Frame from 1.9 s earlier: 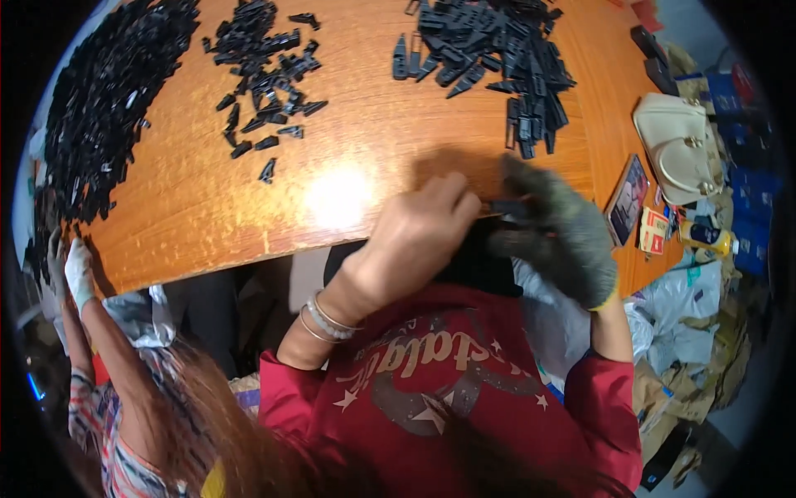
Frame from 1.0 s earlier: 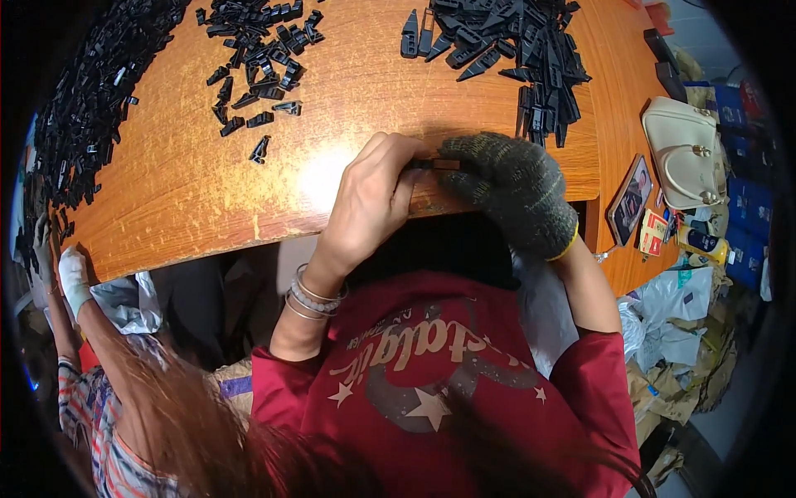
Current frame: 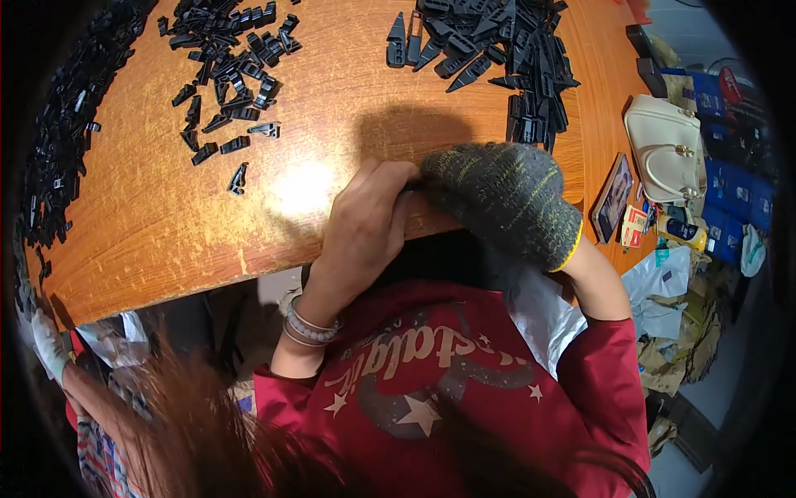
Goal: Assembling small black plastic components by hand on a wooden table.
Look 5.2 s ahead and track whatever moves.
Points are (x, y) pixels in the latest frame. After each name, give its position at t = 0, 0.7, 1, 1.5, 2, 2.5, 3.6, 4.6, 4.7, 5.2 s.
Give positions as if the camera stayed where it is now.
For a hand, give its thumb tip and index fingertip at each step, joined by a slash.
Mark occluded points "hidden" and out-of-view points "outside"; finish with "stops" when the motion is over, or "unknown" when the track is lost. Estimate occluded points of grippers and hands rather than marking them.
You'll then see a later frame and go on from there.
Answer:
small black plastic clip: (412, 186) (391, 194) (392, 194) (393, 193) hidden hidden hidden hidden hidden hidden
long black plastic housing: hidden hidden hidden hidden hidden hidden hidden (436, 155) (440, 159) (439, 183)
small black plastic clip: (238, 178) (238, 178) (238, 178) (238, 178) (238, 178) (238, 178) (238, 178) (238, 178) (238, 178) (255, 170)
pile of long black plastic housings: (491, 47) (491, 47) (491, 47) (491, 47) (491, 47) (491, 47) (462, 44) (468, 59) stops
left hand: (402, 198)/(412, 174) (393, 202)/(397, 183) (394, 198)/(387, 188) (385, 198)/(375, 181) (427, 228)/(420, 198) (486, 217)/(482, 196) (487, 160)/(525, 119) (407, 166)/(412, 156) (409, 169)/(413, 162) (263, 186)/(253, 175)
right hand: (444, 197)/(440, 175) (424, 219)/(427, 202) (421, 207)/(429, 194) (430, 208)/(441, 186) (432, 271)/(421, 235) (617, 295)/(622, 294) (501, 67)/(493, 36) (496, 195)/(480, 177) (477, 194)/(468, 173) (427, 211)/(420, 178)

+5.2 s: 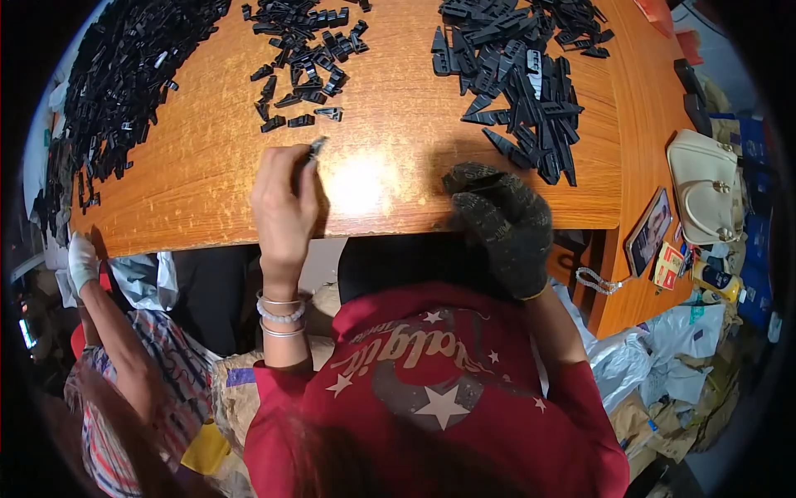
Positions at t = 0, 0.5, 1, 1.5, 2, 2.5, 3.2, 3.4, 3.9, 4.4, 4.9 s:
long black plastic housing: (476, 184) (460, 163) (454, 156) (472, 169) (492, 183) (545, 234) hidden hidden hidden hidden hidden
small black plastic clip: (316, 148) (434, 159) (437, 158) (444, 171) (452, 187) hidden hidden hidden hidden hidden hidden
long black plastic housing: hidden hidden hidden hidden hidden hidden (500, 179) (495, 215) (463, 208) (480, 183) (467, 191)
small black plastic clip: hidden hidden hidden hidden hidden hidden hidden hidden hidden (390, 155) (435, 188)
pile of small black plastic clips: (305, 60) (305, 60) (305, 60) (305, 60) (305, 60) (305, 60) (305, 60) (305, 60) (375, 71) (389, 104) (389, 104)
left hand: (320, 164)/(313, 152) (420, 165)/(417, 157) (423, 168)/(422, 154) (436, 182)/(429, 174) (444, 186)/(448, 166) (513, 204)/(506, 183) (473, 190)/(484, 175) (455, 220)/(463, 197) (392, 89)/(385, 43) (400, 167)/(384, 160) (421, 193)/(425, 186)
right hand: (462, 207)/(460, 178) (475, 181)/(474, 159) (479, 162)/(479, 152) (464, 182)/(457, 171) (497, 200)/(490, 163) (558, 251)/(560, 220) (588, 266)/(599, 237) (494, 240)/(489, 201) (469, 223)/(463, 197) (487, 201)/(478, 174) (473, 207)/(470, 177)

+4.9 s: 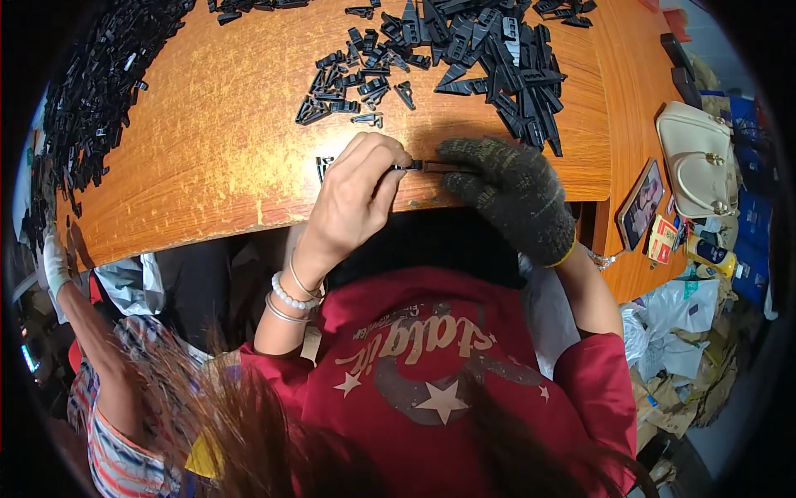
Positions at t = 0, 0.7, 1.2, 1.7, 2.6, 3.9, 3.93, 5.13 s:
long black plastic housing: (445, 167) hidden hidden (454, 187) hidden hidden hidden hidden
small black plastic clip: (410, 166) hidden hidden (425, 193) hidden hidden hidden hidden
long black plastic housing: hidden hidden hidden hidden hidden (485, 160) (485, 162) (460, 159)
left hand: (396, 171)/(399, 164) (393, 180)/(389, 154) (398, 169)/(388, 141) (414, 195)/(410, 159) (442, 100)/(450, 93) (437, 174)/(444, 162) (436, 174)/(444, 163) (437, 172)/(442, 136)
right hand: (453, 183)/(448, 152) (404, 196)/(409, 189) (417, 184)/(425, 173) (471, 208)/(460, 168) (615, 339)/(622, 336) (490, 179)/(489, 155) (490, 178)/(489, 155) (463, 195)/(476, 168)

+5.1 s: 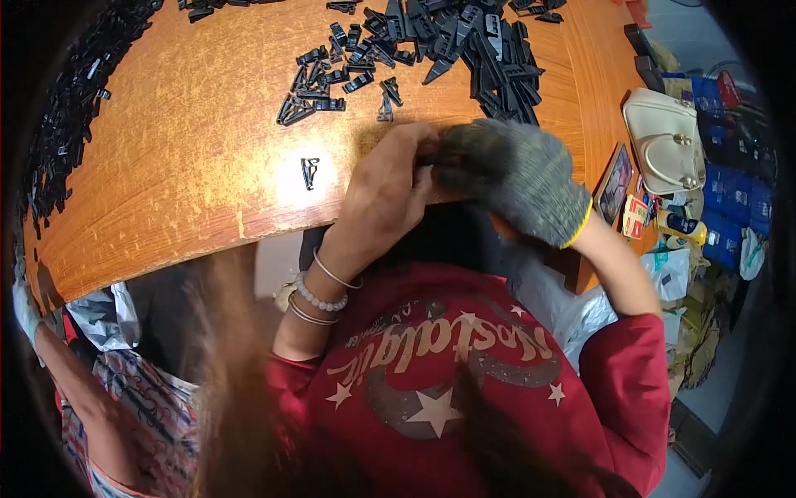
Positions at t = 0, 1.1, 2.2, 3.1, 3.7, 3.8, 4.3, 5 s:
long black plastic housing: (445, 154) hidden (599, 301) hidden hidden hidden hidden hidden
long black plastic housing: hidden hidden (452, 130) (484, 212) (478, 166) (468, 166) (450, 162) (469, 164)
left hand: (423, 168)/(429, 132) (432, 79)/(410, 81) (424, 141)/(423, 132) (453, 220)/(464, 201) (416, 160)/(421, 148) (420, 164)/(428, 151) (420, 167)/(429, 146) (425, 163)/(420, 146)
right hand: (451, 190)/(461, 163) (608, 316)/(615, 308) (600, 313)/(600, 305) (475, 230)/(459, 192) (471, 182)/(472, 154) (467, 183)/(467, 153) (453, 180)/(454, 154) (443, 161)/(446, 145)

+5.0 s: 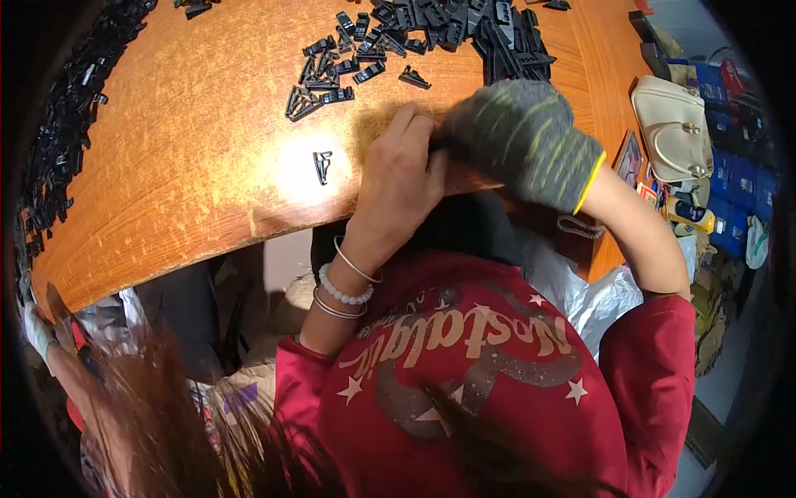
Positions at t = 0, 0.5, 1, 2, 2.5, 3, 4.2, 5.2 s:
long black plastic housing: (485, 154) (499, 156) (528, 186) hidden hidden hidden hidden hidden
small black plastic clip: (437, 142) (455, 162) hidden hidden hidden hidden hidden hidden
long black plastic housing: hidden hidden hidden (491, 139) (481, 152) (476, 158) (477, 149) hidden
small black plastic clip: (414, 78) (414, 78) (414, 78) (414, 78) (414, 78) (408, 92) (435, 140) (428, 153)
left hand: (439, 153)/(434, 136) (436, 155)/(443, 141) (502, 175)/(489, 168) (455, 147)/(465, 136) (437, 129)/(442, 122) (406, 98)/(402, 84) (430, 147)/(433, 137) (423, 156)/(433, 142)
right hand: (458, 151)/(461, 135) (508, 176)/(492, 142) (525, 208)/(527, 175) (535, 184)/(529, 157) (490, 164)/(478, 151) (477, 186)/(472, 169) (490, 169)/(479, 145) (451, 173)/(469, 165)

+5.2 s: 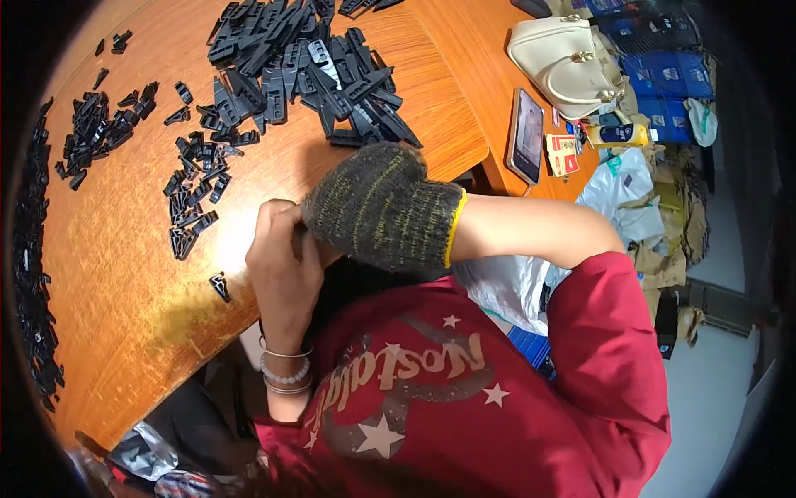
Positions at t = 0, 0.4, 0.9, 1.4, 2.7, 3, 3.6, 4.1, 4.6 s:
long black plastic housing: hidden hidden (317, 212) (361, 218) hidden hidden hidden hidden hidden
small black plastic clip: (304, 229) (303, 236) (299, 226) (349, 227) hidden hidden hidden hidden hidden
long black plastic housing: hidden hidden hidden hidden (331, 178) (341, 180) (333, 214) (332, 213) hidden
small black plastic clip: (220, 286) (220, 286) (220, 286) (220, 286) (220, 286) (220, 286) (284, 235) (302, 227) hidden
left hand: (305, 230)/(304, 216) (313, 226)/(308, 216) (304, 223)/(298, 219) (343, 227)/(344, 215) (314, 200)/(307, 207) (338, 237)/(333, 229) (295, 228)/(281, 226) (299, 234)/(291, 224) (300, 243)/(297, 228)
right hand: (334, 234)/(349, 217) (340, 235)/(342, 217) (335, 218)/(326, 192) (372, 227)/(352, 202) (394, 228)/(376, 213) (336, 238)/(315, 208) (350, 236)/(332, 204) (351, 227)/(335, 208) (329, 237)/(337, 222)

